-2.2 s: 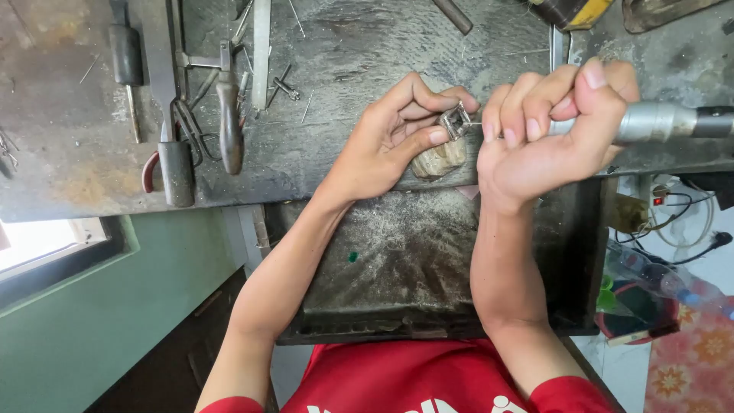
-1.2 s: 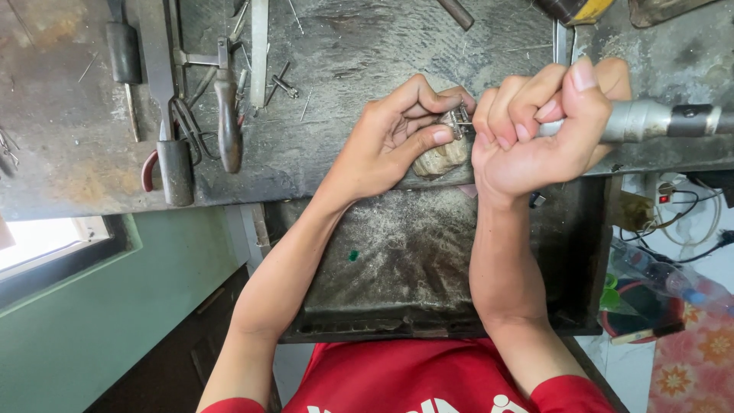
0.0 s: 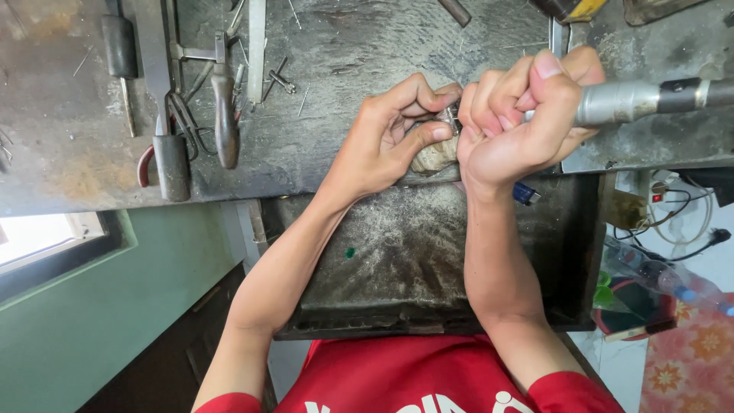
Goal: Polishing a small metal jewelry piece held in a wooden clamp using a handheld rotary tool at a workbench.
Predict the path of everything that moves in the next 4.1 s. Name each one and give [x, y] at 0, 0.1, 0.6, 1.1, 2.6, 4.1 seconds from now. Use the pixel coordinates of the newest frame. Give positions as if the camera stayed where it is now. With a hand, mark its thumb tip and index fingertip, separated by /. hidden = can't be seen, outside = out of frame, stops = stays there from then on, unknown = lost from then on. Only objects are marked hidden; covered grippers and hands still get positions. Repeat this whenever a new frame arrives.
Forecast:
silver rotary tool handpiece: [587, 106] [590, 106] [598, 117] [592, 115] [613, 124] [592, 110]
right hand: [542, 63]/[544, 98] [549, 64]/[545, 106] [560, 76]/[553, 113] [550, 74]/[546, 110] [565, 85]/[562, 120] [547, 71]/[546, 112]

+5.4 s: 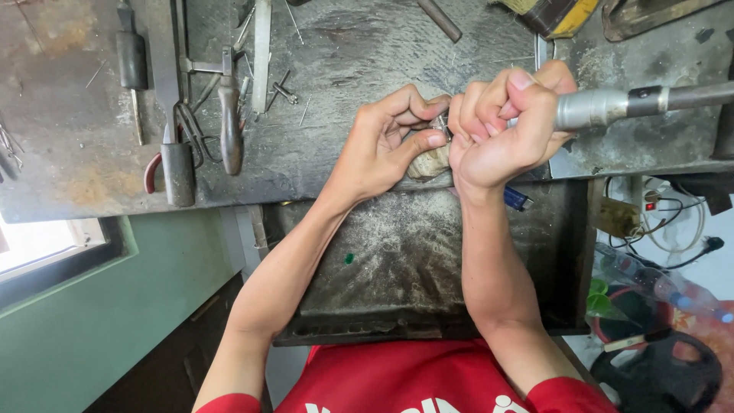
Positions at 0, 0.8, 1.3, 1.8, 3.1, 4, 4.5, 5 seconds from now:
silver ring with square setting: [442, 124] [446, 123] [442, 122] [440, 123] [445, 127] [429, 123] stops
silver rotary tool handpiece: [564, 111] [577, 119] [564, 118] [562, 114] [627, 128] [627, 129] [638, 130] [641, 129]
left hand: [445, 140]/[425, 129] [440, 140]/[434, 120] [444, 139]/[426, 128] [444, 140]/[426, 129] [443, 141]/[436, 117] [432, 139]/[410, 102] stops
right hand: [516, 80]/[521, 113] [532, 87]/[532, 122] [518, 85]/[522, 118] [514, 83]/[520, 116] [585, 92]/[577, 127] [613, 76]/[581, 122] [627, 78]/[597, 121] [631, 77]/[602, 116]

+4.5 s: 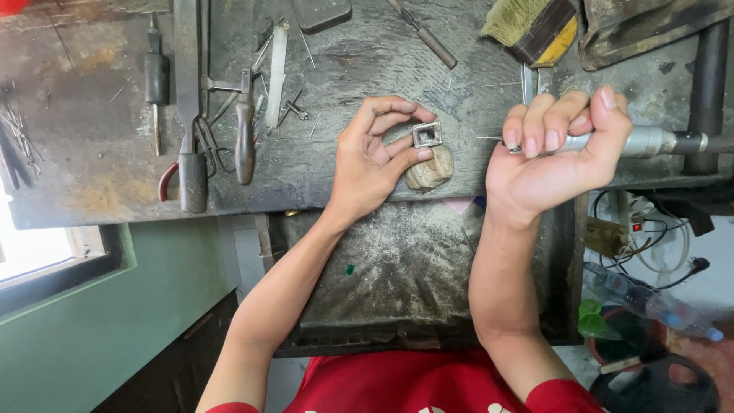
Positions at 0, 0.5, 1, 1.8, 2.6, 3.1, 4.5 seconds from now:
silver ring with square setting: [427, 135] [426, 138] [442, 137] stops
silver rotary tool handpiece: [612, 142] [615, 141] [598, 127] [557, 136] [554, 145] [559, 144] [557, 140]
left hand: [432, 150]/[410, 115] [430, 151]/[411, 118] [442, 148]/[439, 121] [441, 150]/[434, 138] [443, 153]/[426, 143] [443, 153]/[435, 141] [445, 153]/[429, 143]
right hand: [600, 98]/[578, 134] [603, 97]/[581, 131] [625, 86]/[568, 110] [562, 88]/[529, 126] [557, 100]/[524, 131] [560, 99]/[530, 135] [551, 94]/[532, 133]

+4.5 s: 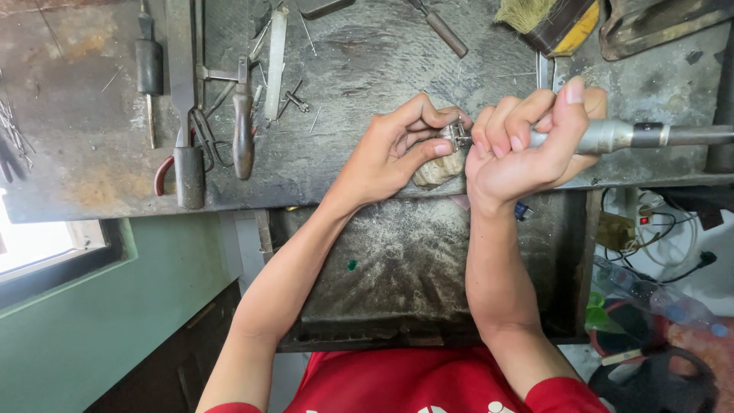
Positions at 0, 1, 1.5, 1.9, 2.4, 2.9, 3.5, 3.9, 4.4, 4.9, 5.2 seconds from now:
silver rotary tool handpiece: [577, 138] [574, 130] [573, 132] [572, 128] [572, 128] [571, 126] [604, 144] [608, 144] [588, 135] [582, 133] [580, 132]
left hand: [454, 148]/[436, 138] [455, 147]/[436, 138] [455, 146]/[436, 139] [455, 147]/[437, 138] [455, 147]/[439, 138] [455, 147]/[437, 138] [449, 145]/[446, 124] [449, 145]/[453, 122] [454, 148]/[456, 121] [454, 148]/[436, 137] [454, 148]/[435, 138]
right hand: [572, 88]/[549, 129] [547, 89]/[543, 122] [544, 91]/[543, 124] [540, 93]/[538, 123] [537, 94]/[537, 122] [534, 94]/[536, 120] [577, 98]/[561, 135] [603, 91]/[572, 126] [596, 82]/[555, 118] [567, 83]/[547, 125] [559, 84]/[546, 125]

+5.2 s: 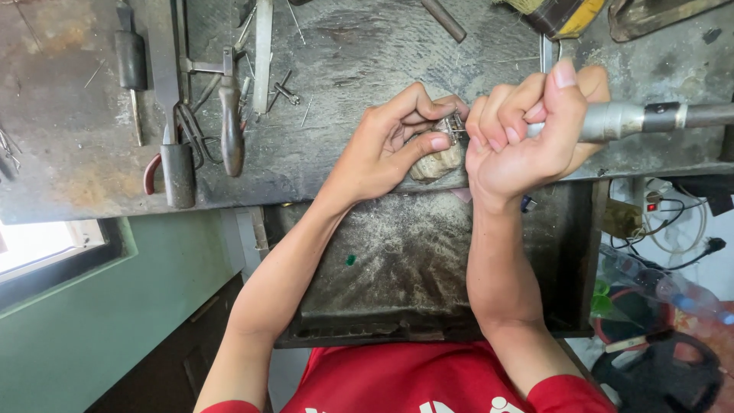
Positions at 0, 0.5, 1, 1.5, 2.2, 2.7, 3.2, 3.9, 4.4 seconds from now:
silver ring with square setting: [451, 127] [450, 126] [449, 127] [453, 126] [448, 128] [428, 109] [406, 106] stops
silver rotary tool handpiece: [585, 123] [575, 111] [575, 111] [599, 127] [614, 131] [629, 131] [649, 133] [634, 138] [606, 135]
white wax candle stick: [263, 56] [263, 56] [263, 56] [263, 56] [263, 56] [263, 56] [263, 56] [308, 61] [422, 154]
left hand: [450, 141]/[430, 130] [452, 141]/[432, 130] [453, 141]/[430, 130] [449, 141]/[438, 125] [444, 142]/[444, 112] [428, 125]/[417, 92] [377, 108]/[331, 58] [318, 65]/[309, 49] [432, 161]/[428, 134]
right hand: [562, 71]/[547, 115] [532, 71]/[537, 108] [531, 74]/[537, 110] [565, 82]/[557, 121] [580, 86]/[572, 124] [601, 83]/[584, 124] [619, 84]/[597, 125] [614, 82]/[585, 128] [589, 83]/[555, 134]

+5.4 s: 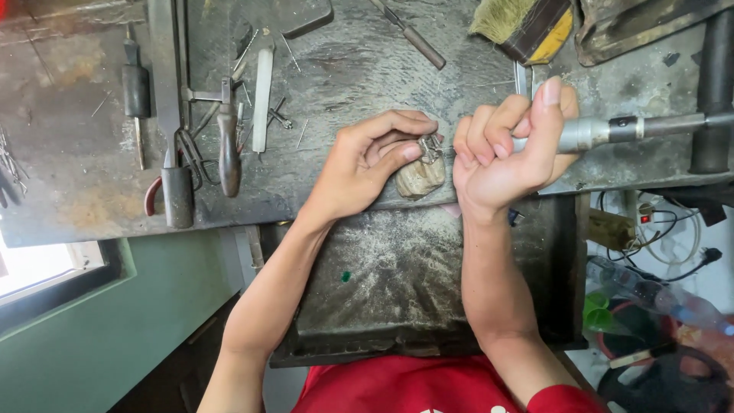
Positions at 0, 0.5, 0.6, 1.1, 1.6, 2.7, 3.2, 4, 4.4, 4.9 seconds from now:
silver rotary tool handpiece: [557, 137] [554, 146] [553, 146] [542, 144] [538, 143] [554, 151] [545, 147] [539, 142] [570, 152] [565, 150]
left hand: [420, 151]/[433, 130] [430, 158]/[431, 132] [429, 158]/[431, 133] [431, 160]/[421, 149] [431, 160]/[416, 153] [425, 157]/[422, 143] [427, 158]/[422, 145] [432, 160]/[418, 151] [425, 160]/[420, 147] [424, 161]/[419, 148]
right hand: [550, 87]/[528, 132] [544, 100]/[523, 136] [544, 98]/[523, 137] [523, 94]/[512, 131] [500, 104]/[503, 139] [525, 107]/[517, 146] [514, 107]/[514, 137] [494, 114]/[505, 140] [528, 118]/[533, 148] [521, 117]/[524, 150]

